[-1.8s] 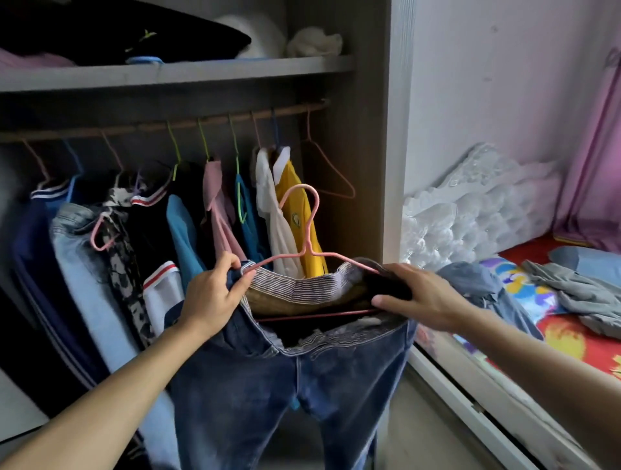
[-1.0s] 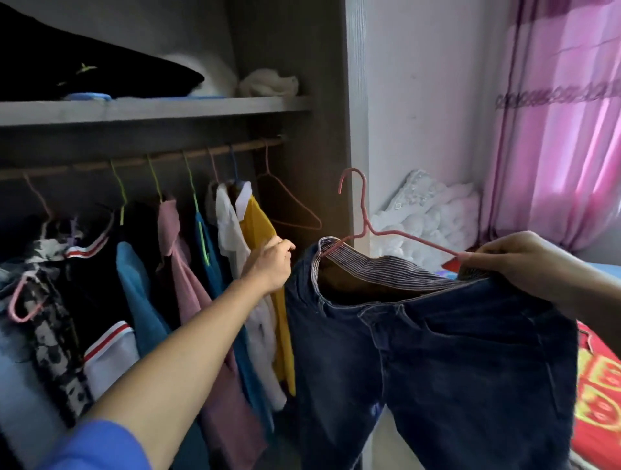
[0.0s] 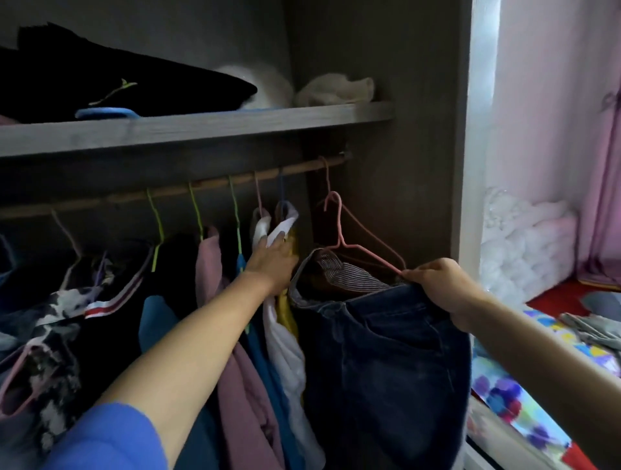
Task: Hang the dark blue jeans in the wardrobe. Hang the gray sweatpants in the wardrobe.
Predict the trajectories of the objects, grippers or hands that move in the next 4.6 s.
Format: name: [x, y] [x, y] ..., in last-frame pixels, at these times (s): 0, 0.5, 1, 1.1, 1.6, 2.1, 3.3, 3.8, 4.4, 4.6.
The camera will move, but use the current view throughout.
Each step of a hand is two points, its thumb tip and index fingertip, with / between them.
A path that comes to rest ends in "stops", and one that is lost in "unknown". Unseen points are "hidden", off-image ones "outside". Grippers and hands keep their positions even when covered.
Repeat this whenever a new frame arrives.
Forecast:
dark blue jeans: [383, 363] [342, 305] [352, 321] [348, 327] [359, 332] [363, 338] [320, 316] stops
pink hanger: [342, 245] [299, 186] [314, 205] [311, 205] [318, 206] [318, 207] [312, 219] [312, 219] hidden hidden
yellow shirt with white collar: [286, 305] [279, 324] [297, 320] [301, 322] [302, 321] [303, 324] [309, 334] [271, 317] stops
white shirt: [286, 359] [240, 331] [256, 345] [264, 355] [280, 378] [284, 387] [285, 386] [267, 333] stops
left hand: [287, 269]/[297, 252] [248, 277]/[250, 270] [259, 289]/[265, 282] [267, 291]/[273, 283] [293, 294]/[271, 294] [279, 263]/[269, 268] [298, 283]/[288, 292] [555, 396]/[534, 395] outside outside
right hand: [400, 274]/[398, 287] [330, 202]/[331, 210] [337, 234]/[336, 238] [325, 234]/[329, 237] [364, 249]/[364, 240] [340, 244]/[349, 238] [343, 305]/[344, 273] outside outside outside

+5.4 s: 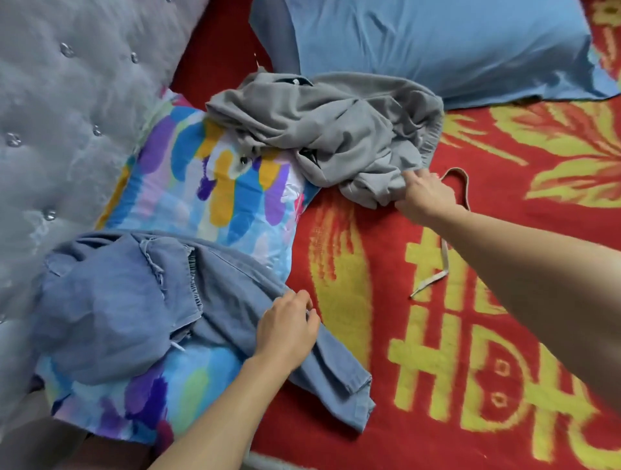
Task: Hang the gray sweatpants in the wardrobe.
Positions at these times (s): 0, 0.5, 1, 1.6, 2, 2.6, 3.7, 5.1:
gray sweatpants: [335, 131] [334, 134] outside hidden hidden hidden hidden hidden
left hand: [313, 304]/[310, 305] [346, 269]/[340, 239] [538, 292]/[565, 272] unknown
right hand: [401, 202]/[404, 184] [410, 211]/[421, 226] outside unknown

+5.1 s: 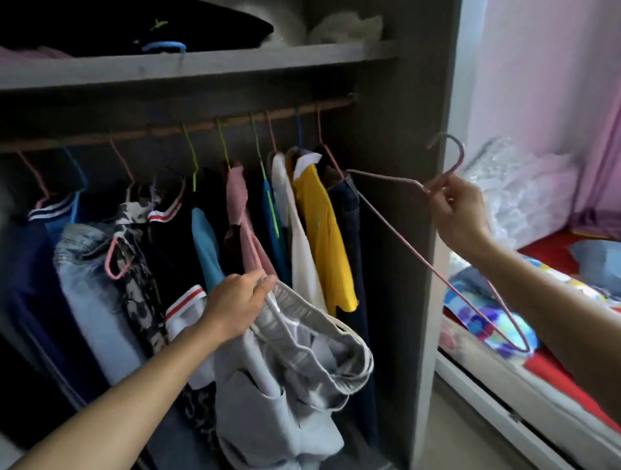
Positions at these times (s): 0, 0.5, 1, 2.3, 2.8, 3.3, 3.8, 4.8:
pink hanger: [432, 194] outside outside [387, 424] [292, 352] [318, 360] [274, 438] outside
gray sweatpants: [286, 378] outside outside outside outside outside outside outside
left hand: [273, 276]/[254, 296] [313, 308]/[280, 334] [392, 364]/[347, 409] outside outside outside outside outside
right hand: [436, 187]/[424, 191] [521, 334]/[534, 367] [587, 402]/[615, 451] outside outside outside [456, 397]/[447, 400] [404, 400]/[417, 445]

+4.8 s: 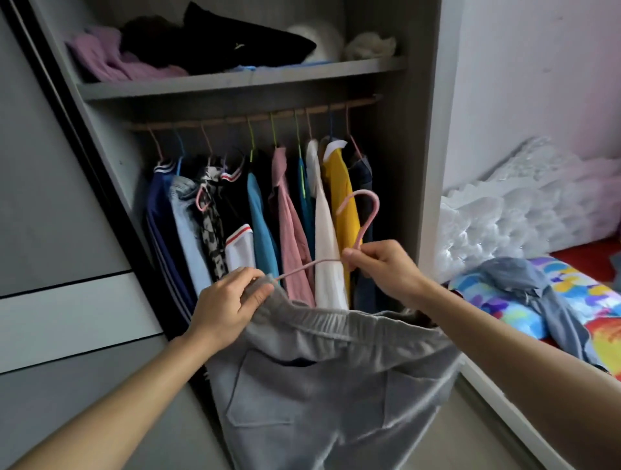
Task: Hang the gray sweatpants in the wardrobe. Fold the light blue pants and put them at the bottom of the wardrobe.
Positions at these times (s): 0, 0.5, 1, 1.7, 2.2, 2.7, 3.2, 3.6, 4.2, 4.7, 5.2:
pink hanger: [351, 258] [346, 254] [409, 222] [430, 151] [373, 118] [362, 123] [357, 128] [371, 127] hidden hidden hidden
gray sweatpants: [330, 388] [360, 382] [433, 364] [462, 262] [401, 212] [392, 207] [384, 209] [395, 203] [395, 203] hidden hidden
yellow shirt with white collar: [343, 204] [343, 204] [343, 204] [346, 216] [338, 222] [335, 218] [335, 220] [348, 228] [348, 228] hidden hidden
white shirt: [323, 233] [323, 233] [323, 233] [323, 233] [319, 198] [317, 210] [321, 225] [322, 265] [322, 265] hidden hidden
left hand: [270, 285]/[265, 279] [259, 298]/[258, 291] [322, 244]/[320, 230] [368, 165]/[372, 152] [339, 170]/[345, 164] [330, 164]/[332, 161] [331, 158]/[332, 157] [371, 177]/[370, 180] [502, 260]/[498, 261] [525, 269]/[521, 271] [529, 269]/[524, 266]
right hand: [342, 249]/[347, 272] [337, 247]/[343, 269] [423, 227]/[408, 230] [433, 162]/[427, 157] [377, 118]/[377, 122] [362, 123]/[367, 122] [368, 137]/[372, 141] [421, 165]/[415, 164] [611, 268]/[609, 265] outside [606, 298]/[603, 302]

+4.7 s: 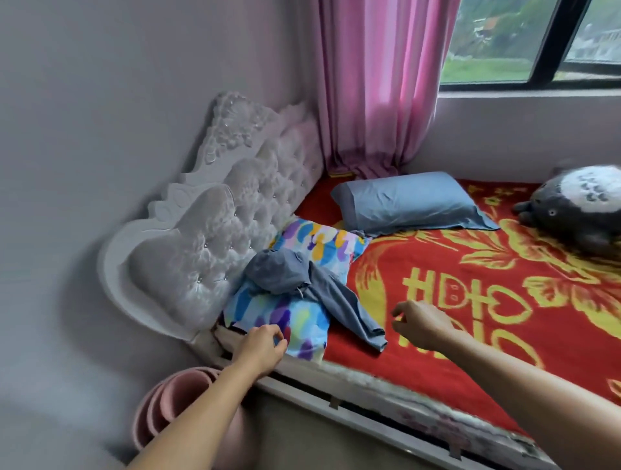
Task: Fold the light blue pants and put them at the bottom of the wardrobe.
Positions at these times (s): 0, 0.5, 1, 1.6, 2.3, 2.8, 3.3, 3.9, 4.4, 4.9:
light blue pants: [306, 283] [306, 283] [300, 280] [335, 264] [484, 291] [470, 321] [478, 321] [476, 334] [504, 321] [493, 325]
left hand: [288, 339]/[285, 341] [290, 285]/[284, 280] [288, 267]/[271, 255] [315, 246]/[313, 244] [470, 277]/[475, 275] [472, 324]/[444, 313] [471, 316]/[469, 315] [542, 386]/[537, 363] [578, 358]/[578, 360] [490, 324]/[477, 318]
right hand: [395, 320]/[391, 314] [361, 279]/[359, 281] [325, 277]/[334, 266] [378, 258]/[381, 262] [606, 281]/[609, 288] [501, 331]/[508, 338] [547, 372]/[546, 371] [603, 368]/outside outside [564, 362]/[565, 365]

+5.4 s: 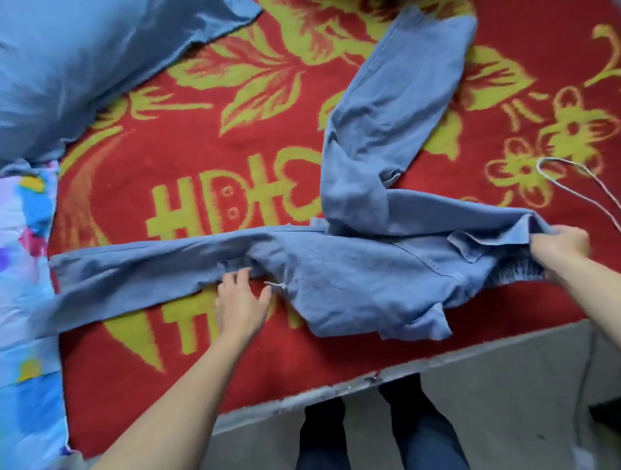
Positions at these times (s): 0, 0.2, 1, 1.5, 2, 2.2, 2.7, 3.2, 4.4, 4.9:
light blue pants: [340, 252] [355, 255] [425, 228] [383, 224] [346, 241] [320, 249] [284, 262] [305, 261] [391, 198] [397, 209]
left hand: [268, 286]/[249, 273] [319, 303]/[304, 266] [364, 160]/[345, 170] [262, 164]/[261, 169] [171, 265]/[151, 268] [133, 291]/[129, 296] [112, 332]/[105, 338] [203, 271]/[194, 258] [406, 174]/[402, 160] [422, 225]/[420, 213]
right hand: [520, 242]/[528, 236] [518, 251]/[545, 274] [541, 211]/[558, 177] [418, 248]/[416, 209] [290, 303]/[285, 291] [264, 334]/[268, 332] [223, 255]/[226, 253] [323, 239]/[328, 224] [491, 188]/[499, 211] [559, 256]/[573, 246]

